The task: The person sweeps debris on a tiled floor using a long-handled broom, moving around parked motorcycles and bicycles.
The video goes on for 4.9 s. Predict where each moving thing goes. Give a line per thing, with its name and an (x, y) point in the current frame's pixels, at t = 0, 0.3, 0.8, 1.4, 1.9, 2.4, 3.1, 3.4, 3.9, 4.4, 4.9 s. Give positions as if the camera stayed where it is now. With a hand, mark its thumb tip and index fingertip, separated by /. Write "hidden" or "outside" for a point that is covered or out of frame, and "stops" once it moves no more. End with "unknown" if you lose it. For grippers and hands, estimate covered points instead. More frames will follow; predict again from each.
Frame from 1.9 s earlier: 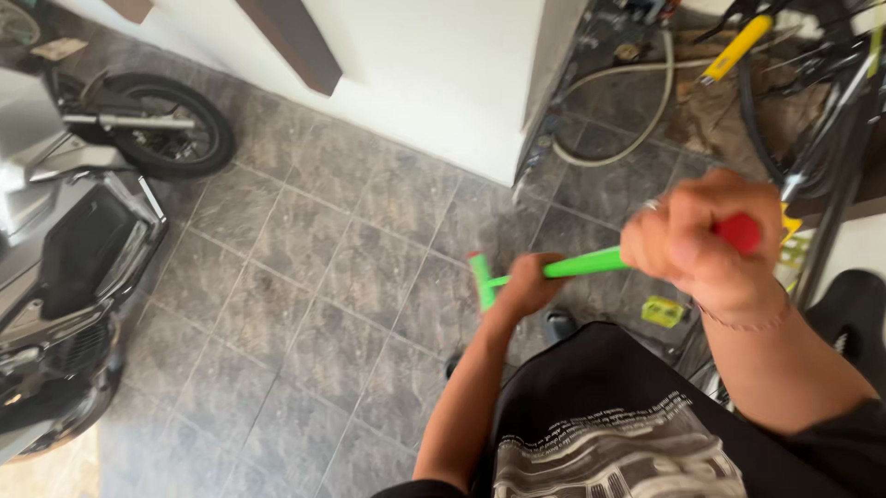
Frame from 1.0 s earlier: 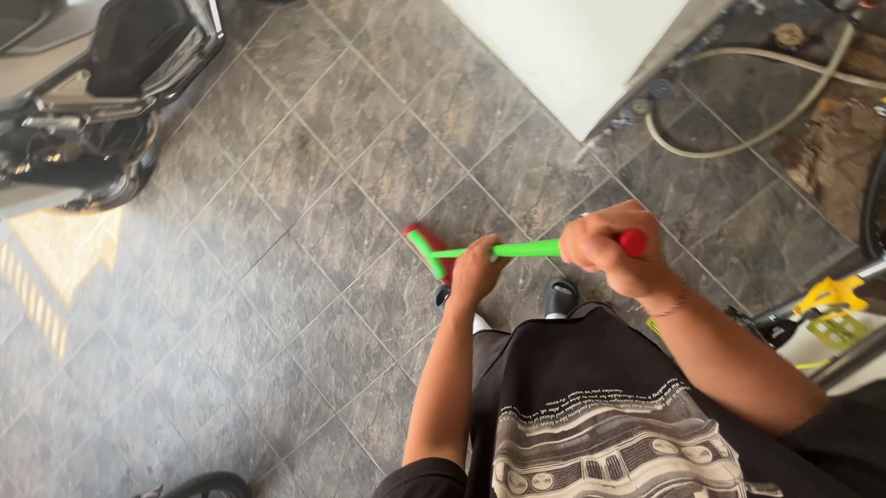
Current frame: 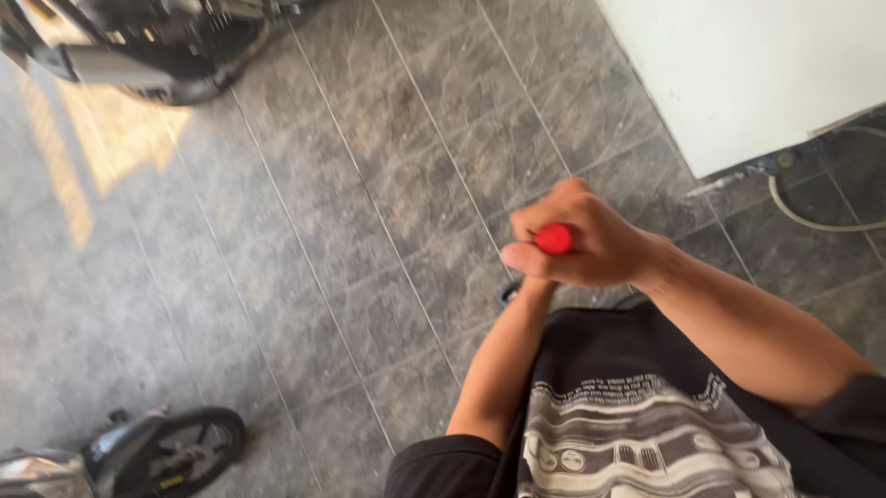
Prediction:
green broom with red bristles: (554, 241) (495, 239) (443, 205) outside (632, 8) (423, 117) (473, 123) (424, 128) (389, 142) (671, 252) (844, 371)
left hand: (548, 227)/(565, 228) (518, 238)/(508, 236) (448, 214)/(441, 210) (705, 72)/(705, 52) (631, 62)/(620, 54) (453, 138)/(446, 135) (527, 154)/(528, 138) (478, 161)/(473, 151) (420, 164)/(415, 157) (672, 273)/(664, 264) (780, 374)/(789, 352)
right hand: (515, 257)/(564, 258) (487, 279)/(531, 271) (520, 175)/(524, 195) outside outside (529, 23)/(525, 57) (408, 55)/(421, 83) (399, 42)/(419, 83) (464, 96)/(469, 131) outside outside

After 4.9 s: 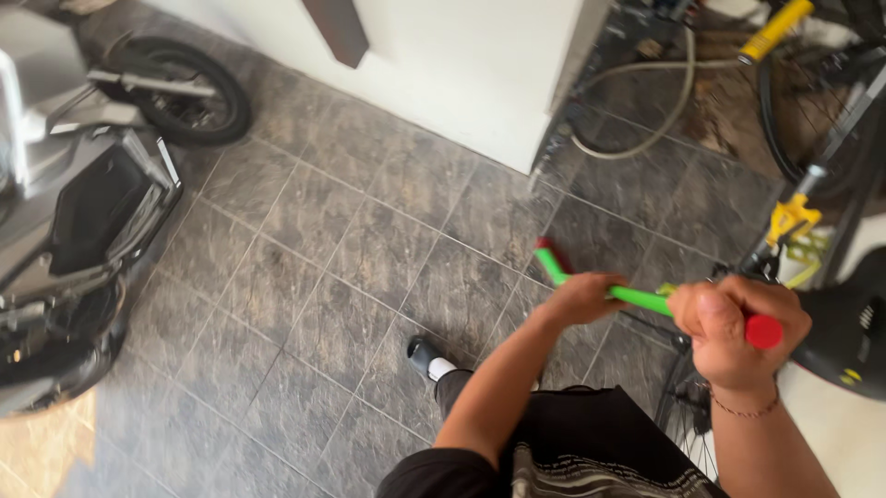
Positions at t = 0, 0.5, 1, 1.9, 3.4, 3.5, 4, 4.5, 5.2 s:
green broom with red bristles: (617, 293) (500, 306) (659, 289) (505, 293) (386, 269) (370, 274) (363, 253) (438, 235) (484, 248)
left hand: (627, 307)/(624, 283) (483, 314)/(481, 302) (631, 303)/(621, 297) (504, 301)/(498, 292) (417, 280)/(410, 277) (401, 284)/(395, 280) (409, 257)/(406, 257) (467, 241)/(484, 235) (487, 265)/(476, 259)
right hand: (708, 288)/(715, 332) (611, 294)/(607, 323) (879, 304)/(852, 341) (589, 284)/(592, 308) (408, 221)/(422, 255) (395, 222)/(408, 256) (372, 203)/(395, 244) (361, 215)/(382, 235) (550, 146)/(560, 175)

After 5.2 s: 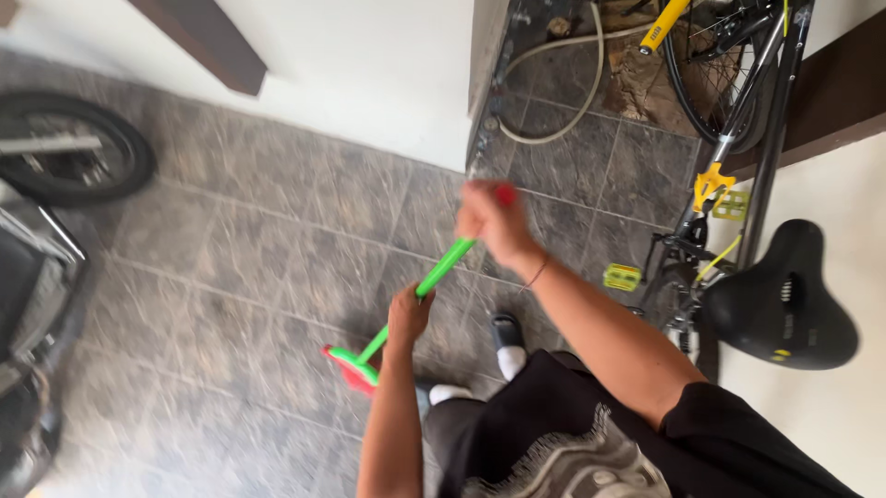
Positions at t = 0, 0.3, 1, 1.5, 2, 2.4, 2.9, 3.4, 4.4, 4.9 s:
green broom with red bristles: (424, 288) (518, 246) (505, 242) (342, 360) (353, 340) (341, 371) (282, 423) (336, 369) (443, 334) (456, 313)
left hand: (434, 291)/(422, 286) (522, 253)/(516, 249) (515, 242)/(510, 238) (365, 346)/(357, 344) (405, 294)/(396, 287) (397, 335)/(394, 314) (327, 389)/(319, 386) (370, 334)/(359, 332) (444, 332)/(434, 328) (463, 309)/(460, 298)
right hand: (465, 189)/(481, 218) (701, 84)/(694, 139) (623, 152)/(629, 193) (400, 291)/(419, 318) (292, 383)/(322, 401) (260, 414)/(292, 408) (251, 417)/(296, 429) (393, 317)/(432, 336) (507, 302)/(528, 324) (493, 305)/(504, 322)

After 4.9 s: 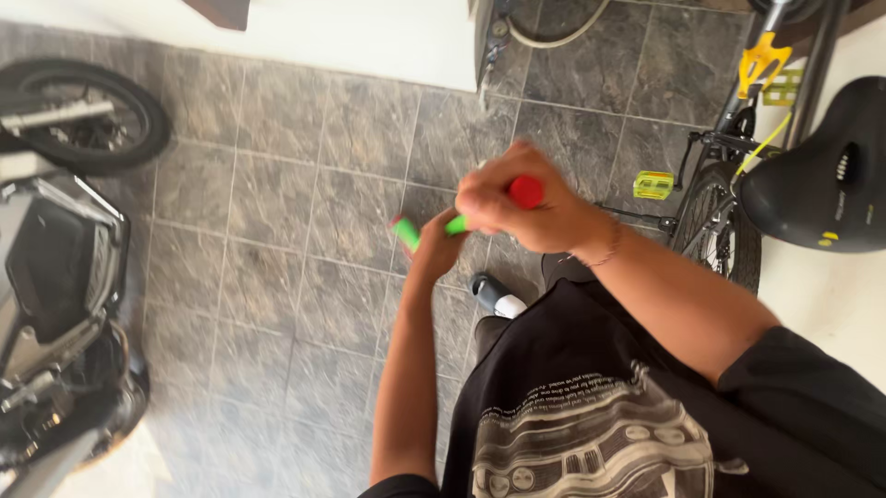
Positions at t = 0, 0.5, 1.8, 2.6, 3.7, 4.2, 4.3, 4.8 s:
green broom with red bristles: (455, 225) (636, 49) (463, 34) (317, 238) (180, 121) (198, 239) (203, 262) (83, 305)
left hand: (472, 227)/(469, 216) (638, 83)/(641, 55) (479, 72)/(465, 71) (362, 230)/(355, 230) (272, 120)/(262, 113) (260, 236)/(252, 237) (263, 258)/(258, 261) (199, 262)/(200, 255)
right hand: (473, 198)/(489, 217) (597, 63)/(637, 69) outside (265, 160)/(304, 192) outside/(56, 66) (91, 158)/(144, 175) (115, 186)/(161, 198) outside

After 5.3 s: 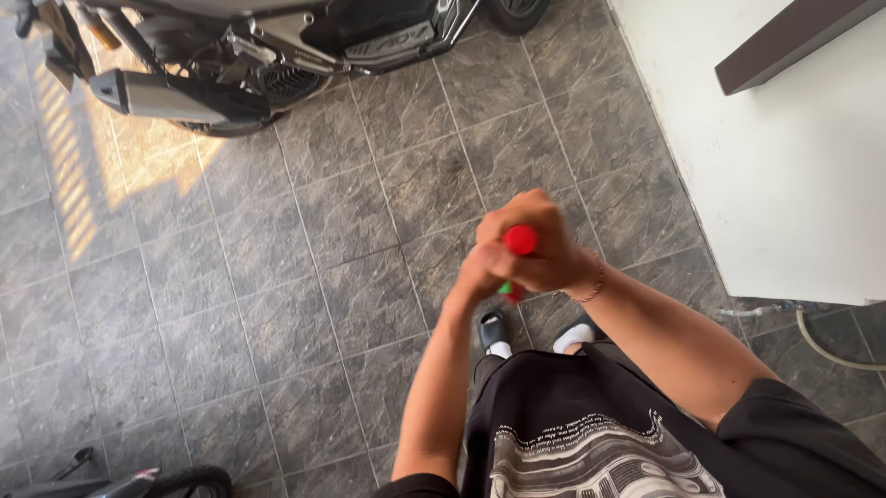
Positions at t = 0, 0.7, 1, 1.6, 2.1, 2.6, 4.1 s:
green broom with red bristles: (515, 256) (484, 265) (674, 284) (870, 382) (733, 362) outside (797, 496)
left hand: (524, 246)/(524, 242) (483, 267)/(474, 270) (654, 286)/(650, 269) (781, 379)/(785, 364) (663, 348)/(658, 337) (868, 441)/(858, 432) (727, 455)/(715, 440)
right hand: (482, 252)/(500, 257) (591, 253)/(601, 285) outside outside outside outside outside

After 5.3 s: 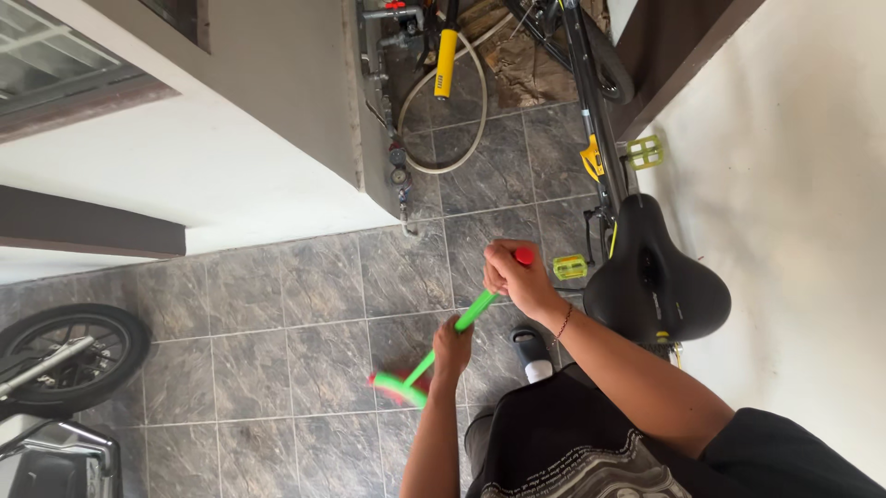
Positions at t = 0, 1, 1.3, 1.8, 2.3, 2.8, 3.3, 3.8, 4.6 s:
green broom with red bristles: (462, 324) (580, 221) (584, 215) (415, 373) outside outside outside outside outside
left hand: (470, 321)/(464, 325) (597, 220)/(589, 213) (592, 226)/(580, 218) (434, 357)/(429, 363) (394, 452)/(376, 436) outside outside outside outside
right hand: (487, 250)/(503, 276) (540, 282)/(573, 291) (661, 174)/(674, 210) (439, 316)/(459, 334) outside outside outside outside outside

